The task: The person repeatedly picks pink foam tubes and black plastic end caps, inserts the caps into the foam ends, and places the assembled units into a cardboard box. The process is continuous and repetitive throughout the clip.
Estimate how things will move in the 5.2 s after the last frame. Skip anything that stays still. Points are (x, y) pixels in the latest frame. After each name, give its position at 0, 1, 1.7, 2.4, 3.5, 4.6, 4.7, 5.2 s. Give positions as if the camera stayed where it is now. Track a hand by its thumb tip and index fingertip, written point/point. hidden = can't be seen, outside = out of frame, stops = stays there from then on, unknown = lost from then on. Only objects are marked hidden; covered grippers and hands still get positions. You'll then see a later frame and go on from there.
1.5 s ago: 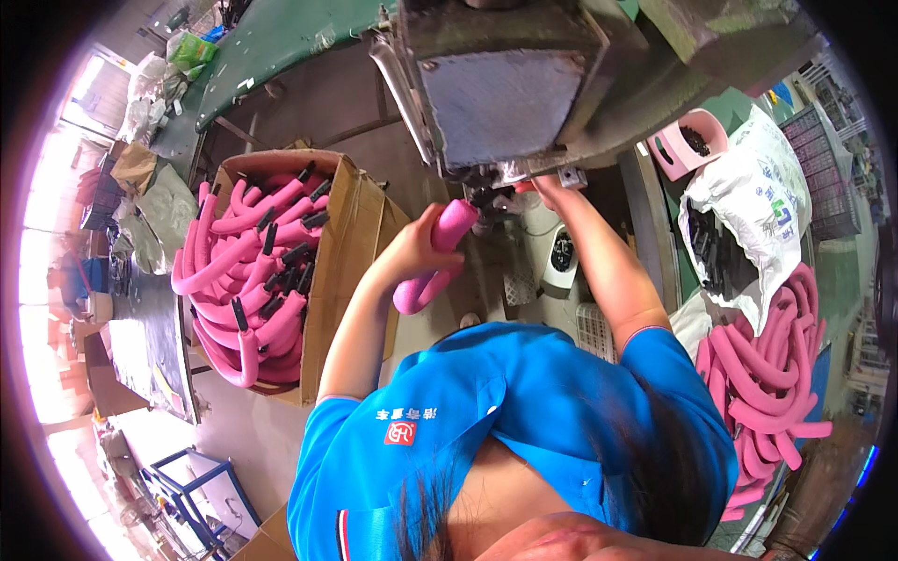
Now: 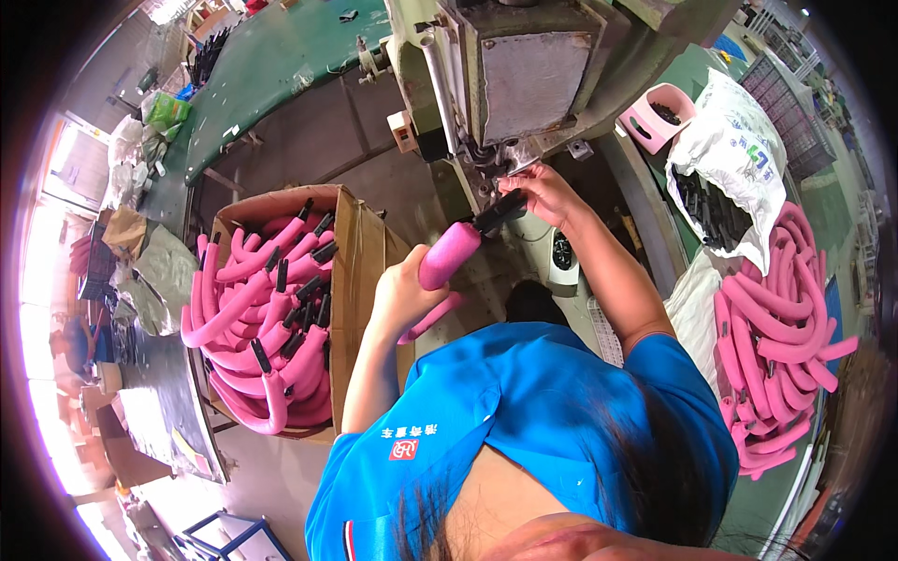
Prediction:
pink curved foam tube: (425, 285) (553, 349) (597, 308) (629, 335) (620, 330) (603, 325) (586, 325) (475, 275)
black plastic end cap: (500, 212) (592, 343) (424, 267) hidden hidden (604, 208) (589, 212) (450, 200)
black plastic end cap: hidden hidden hidden hidden hidden (662, 248) (640, 249) (487, 177)
left hand: (443, 283)/(430, 264) (540, 365)/(536, 339) (453, 298)/(450, 285) (708, 253)/(725, 204) (618, 315)/(623, 285) (624, 342)/(643, 317) (606, 337)/(623, 312) (495, 241)/(494, 215)
right hand: (509, 176)/(504, 175) (593, 292)/(572, 325) (655, 282)/(622, 265) (565, 369)/(556, 339) (697, 234)/(698, 231) (660, 211)/(657, 217) (635, 208)/(633, 216) (481, 147)/(476, 152)

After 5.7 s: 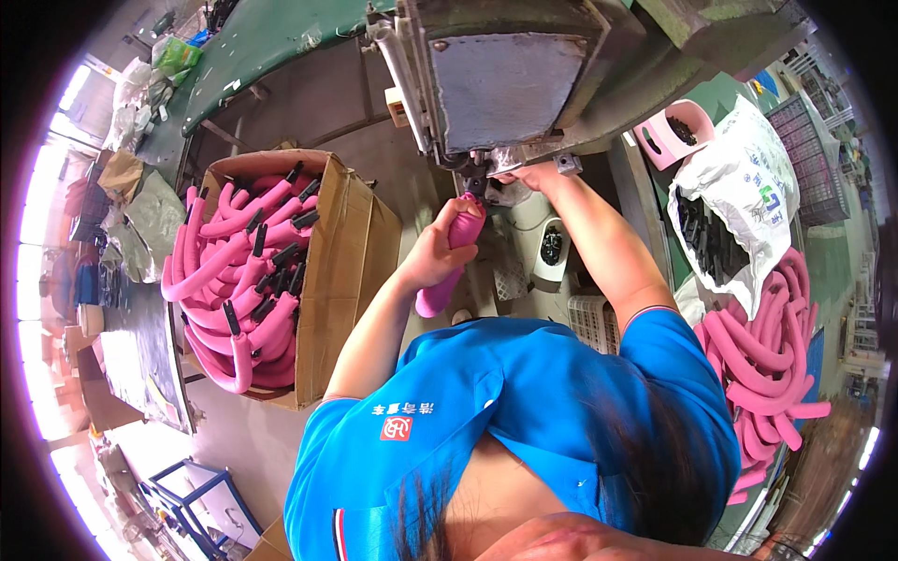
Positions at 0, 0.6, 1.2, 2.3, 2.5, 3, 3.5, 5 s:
pink curved foam tube: (439, 285) (437, 282) (424, 287) (481, 317) (486, 322) (316, 328) (184, 268) hidden
pink curved foam tube: (794, 383) (794, 383) (794, 383) (794, 383) (794, 383) (794, 383) (778, 405) (710, 388)
black plastic end cap: (478, 181) (485, 184) (486, 177) (536, 257) (532, 263) hidden hidden hidden
left hand: (475, 249)/(476, 216) (473, 249)/(478, 213) (469, 248)/(478, 213) (495, 343)/(493, 288) (503, 337)/(492, 301) (212, 327)/(164, 296) (205, 297)/(192, 272) (557, 351)/(559, 307)
right hand: (487, 154)/(482, 153) (502, 154)/(510, 155) (517, 166)/(515, 162) (500, 332)/(516, 301) (517, 336)/(530, 309) (649, 293)/(656, 291) (728, 364)/(738, 351) (706, 259)/(711, 258)

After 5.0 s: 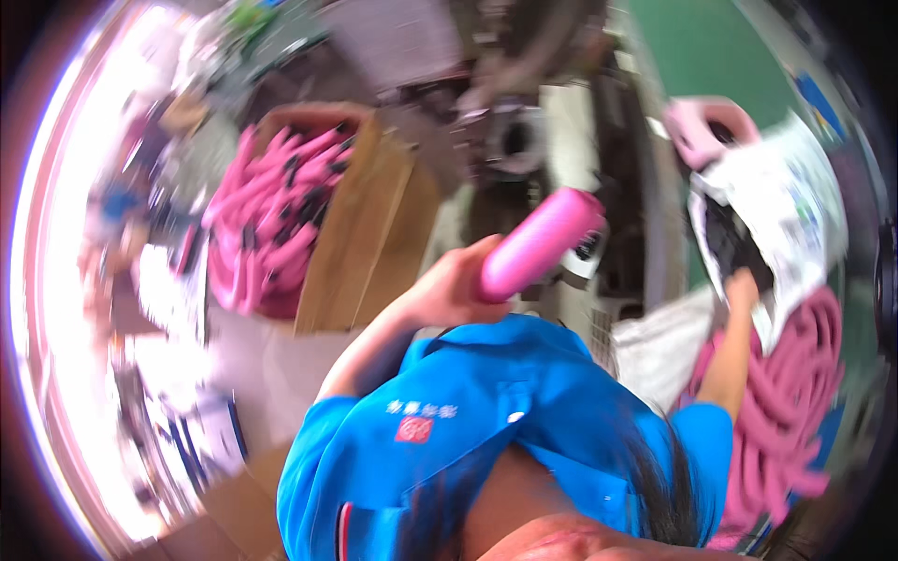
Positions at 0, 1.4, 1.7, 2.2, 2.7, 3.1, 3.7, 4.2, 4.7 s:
pink curved foam tube: (505, 273) (452, 281) (416, 260) (393, 246) (378, 214) (377, 136) (358, 183) (328, 195) (308, 214)
black plastic end cap: hidden (571, 263) (565, 257) (525, 240) (496, 229) (485, 157) (482, 162) (491, 157) (506, 152)
left hand: (505, 306)/(513, 261) (460, 312)/(468, 281) (449, 298)/(458, 267) (434, 296)/(451, 259) (419, 279)/(438, 243) (433, 210)/(433, 184) (442, 213)/(441, 193) (441, 206)/(444, 186) (445, 201)/(449, 180)
right hand: (728, 269)/(734, 269) (583, 273)/(569, 263) (563, 268)/(548, 266) (524, 246)/(503, 243) (497, 232)/(469, 229) (497, 155)/(496, 129) (493, 145)/(493, 147) (510, 129)/(517, 130) (534, 143)/(540, 136)

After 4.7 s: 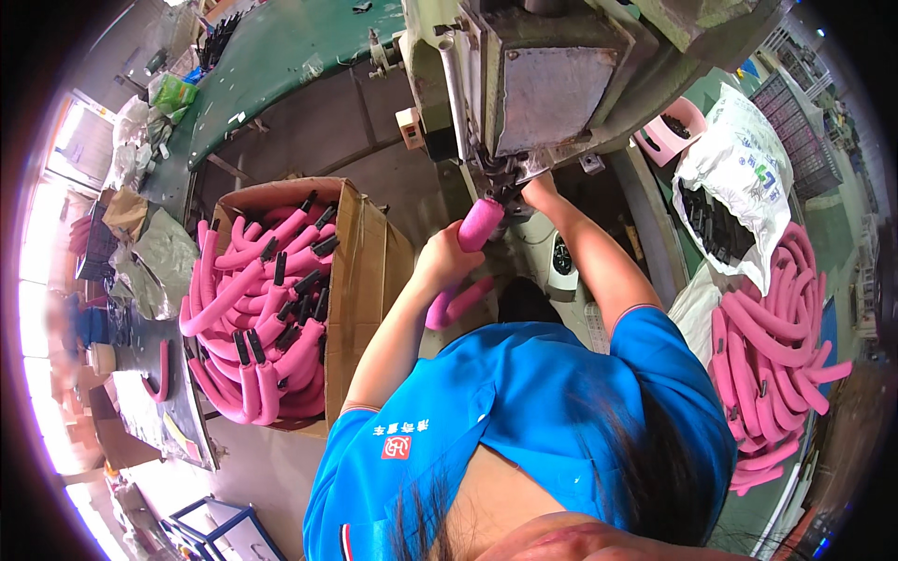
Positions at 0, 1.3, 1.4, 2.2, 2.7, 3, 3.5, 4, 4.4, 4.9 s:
pink curved foam tube: (441, 309) (405, 363) (407, 362) (446, 336) (460, 335) (490, 335) (534, 357) (534, 329) (586, 313) (609, 341)
black plastic end cap: (508, 191) (438, 270) (439, 269) (470, 267) (487, 263) (537, 278) (579, 343) (318, 292) (423, 270) (555, 246)
left hand: (480, 254)/(473, 231) (420, 343)/(411, 328) (425, 343)/(416, 328) (463, 348)/(446, 327) (480, 344)/(461, 325) (506, 347)/(491, 321) (534, 370)/(526, 349) (388, 335)/(384, 319) (566, 287)/(558, 252) (703, 262)/(723, 214)
right hand: (521, 175)/(523, 167) (509, 192)/(505, 190) (506, 182)/(504, 179) (504, 191)/(499, 189) (509, 194)/(506, 185) (567, 204)/(537, 213) (563, 284)/(550, 320) (631, 240)/(620, 229) (559, 333)/(560, 320) (551, 375)/(548, 348)

